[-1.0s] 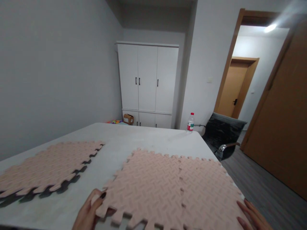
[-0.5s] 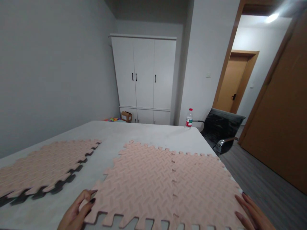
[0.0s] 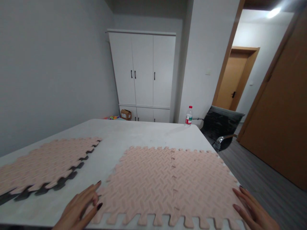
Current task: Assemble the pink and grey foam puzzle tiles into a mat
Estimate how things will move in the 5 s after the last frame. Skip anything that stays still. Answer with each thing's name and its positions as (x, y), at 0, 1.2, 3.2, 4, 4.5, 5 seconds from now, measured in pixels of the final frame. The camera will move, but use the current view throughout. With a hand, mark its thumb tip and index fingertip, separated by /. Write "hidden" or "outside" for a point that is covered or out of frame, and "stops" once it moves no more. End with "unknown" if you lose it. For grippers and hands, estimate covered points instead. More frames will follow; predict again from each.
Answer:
pink foam puzzle tile: (143, 178) (143, 171) stops
pink foam puzzle tile: (48, 161) (48, 161) (129, 116) (189, 137) stops
left hand: (97, 204)/(97, 197) (174, 203)/(175, 182) (116, 130)/(113, 129) (176, 144)/(174, 145) (177, 148)/(175, 144) (181, 148)/(184, 145)
right hand: (239, 209)/(236, 193) (167, 165)/(169, 156) (225, 171)/(224, 162) (204, 144)/(206, 141) (205, 145)/(206, 144) (198, 146)/(205, 143)

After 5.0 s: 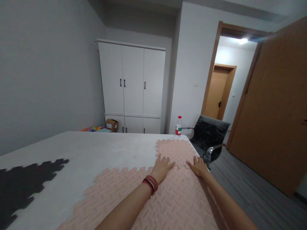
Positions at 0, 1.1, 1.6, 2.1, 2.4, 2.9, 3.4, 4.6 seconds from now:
grey foam puzzle tile: (20, 185) outside (96, 145) (134, 155) stops
left hand: (168, 168)/(173, 163) outside (60, 173)/(59, 173) (108, 165)/(109, 166) (110, 167)/(111, 168) (110, 168)/(110, 167) (110, 169)/(110, 166) (117, 171)/(114, 161)
right hand: (188, 163)/(196, 158) (183, 164)/(186, 156) (161, 150)/(159, 147) (152, 157)/(156, 150) (151, 158)/(156, 153) (151, 159)/(156, 154) (150, 161)/(155, 157) (124, 167)/(131, 156)

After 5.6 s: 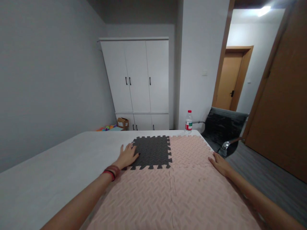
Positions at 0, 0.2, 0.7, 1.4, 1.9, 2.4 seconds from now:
left hand: (140, 153)/(139, 146) (163, 143)/(163, 137) (171, 143)/(170, 139) (170, 157)/(171, 150) (173, 161)/(173, 154) (176, 165)/(174, 155)

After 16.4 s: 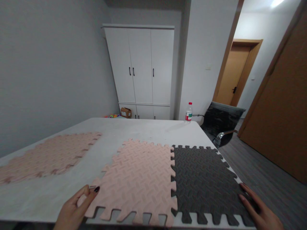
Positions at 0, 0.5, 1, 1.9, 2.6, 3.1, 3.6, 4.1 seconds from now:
pink foam puzzle tile: (54, 152) (54, 152) (54, 152) (54, 152) (54, 152) (85, 127) (97, 118) (190, 134)
left hand: (95, 191)/(87, 199) (105, 189)/(94, 198) unknown
right hand: (243, 198)/(242, 186) (243, 198)/(242, 185) (239, 193)/(237, 182) (163, 158)/(167, 149) (181, 160)/(180, 149) (219, 162)/(217, 155) (217, 153)/(215, 148) (213, 133)/(212, 133)

